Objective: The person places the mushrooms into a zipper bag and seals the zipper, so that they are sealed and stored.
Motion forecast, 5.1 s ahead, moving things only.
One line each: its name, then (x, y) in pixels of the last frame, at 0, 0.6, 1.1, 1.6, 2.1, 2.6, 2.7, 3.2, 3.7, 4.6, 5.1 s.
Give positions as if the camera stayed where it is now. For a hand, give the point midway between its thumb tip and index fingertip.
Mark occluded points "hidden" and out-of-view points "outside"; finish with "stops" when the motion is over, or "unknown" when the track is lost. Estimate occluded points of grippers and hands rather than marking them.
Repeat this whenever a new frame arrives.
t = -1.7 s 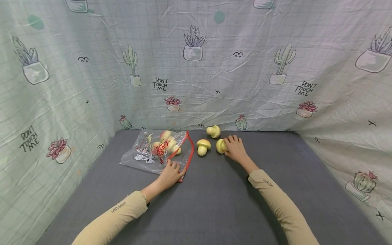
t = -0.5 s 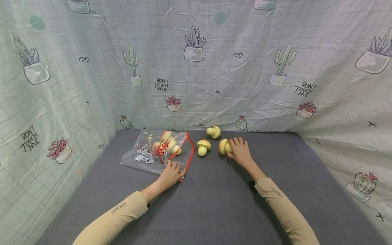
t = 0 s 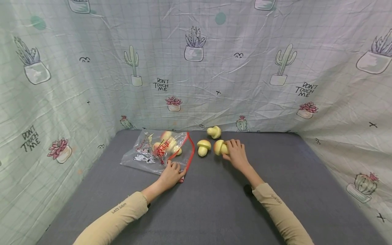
yellow toy mushroom: (221, 148) (212, 149) (204, 150) (197, 149) (193, 150) (190, 152) (189, 152) (188, 153) (184, 156) stops
right hand: (222, 149) (213, 150) (204, 152) (198, 151) (194, 151) (190, 152) (190, 152) (188, 153) (187, 155) (187, 165) (185, 163)

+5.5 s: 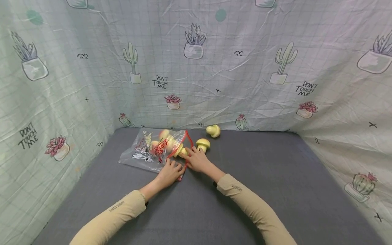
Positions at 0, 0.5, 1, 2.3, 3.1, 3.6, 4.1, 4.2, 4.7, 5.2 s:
yellow toy mushroom: (180, 150) (179, 149) (177, 147) stops
right hand: (181, 160) (180, 158) (179, 156) (176, 153) (179, 154) (187, 149) (199, 145) (201, 144) (207, 141) (213, 135)

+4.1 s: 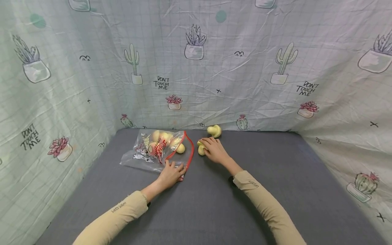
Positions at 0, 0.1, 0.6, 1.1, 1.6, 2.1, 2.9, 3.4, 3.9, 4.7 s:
yellow toy mushroom: (214, 131) (214, 131) (214, 131) (214, 131) (214, 131) (214, 130) (217, 133) (218, 133) (221, 135) (222, 137)
right hand: (200, 145) (202, 144) (208, 141) (214, 135) (215, 131) (213, 131) (214, 134) (216, 135) (219, 137) (222, 139)

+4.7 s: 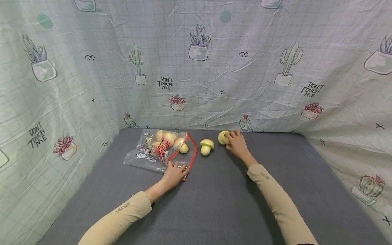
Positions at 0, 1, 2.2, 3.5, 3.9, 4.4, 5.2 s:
yellow toy mushroom: (225, 137) (215, 147) (193, 153) (184, 154) (186, 156) (183, 156) (182, 153)
right hand: (225, 139) (217, 150) (195, 156) (188, 158) (189, 159) (188, 164) (185, 162)

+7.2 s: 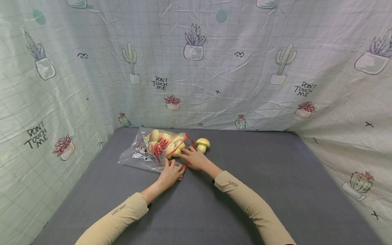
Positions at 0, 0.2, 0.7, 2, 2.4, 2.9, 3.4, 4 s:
right hand: (179, 159) (180, 159) (178, 159) (177, 159) (178, 159) (186, 154) (196, 148) (200, 142)

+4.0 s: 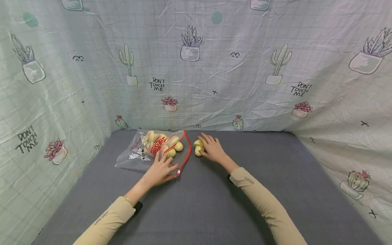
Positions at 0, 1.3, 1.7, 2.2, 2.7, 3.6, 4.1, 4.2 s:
yellow toy mushroom: (199, 148) (200, 148) (201, 149) (202, 149) (202, 151) (197, 152) (192, 152) (191, 152)
right hand: (197, 144) (199, 149) (199, 153) (199, 151) (201, 152) (197, 154) (194, 154) (192, 153)

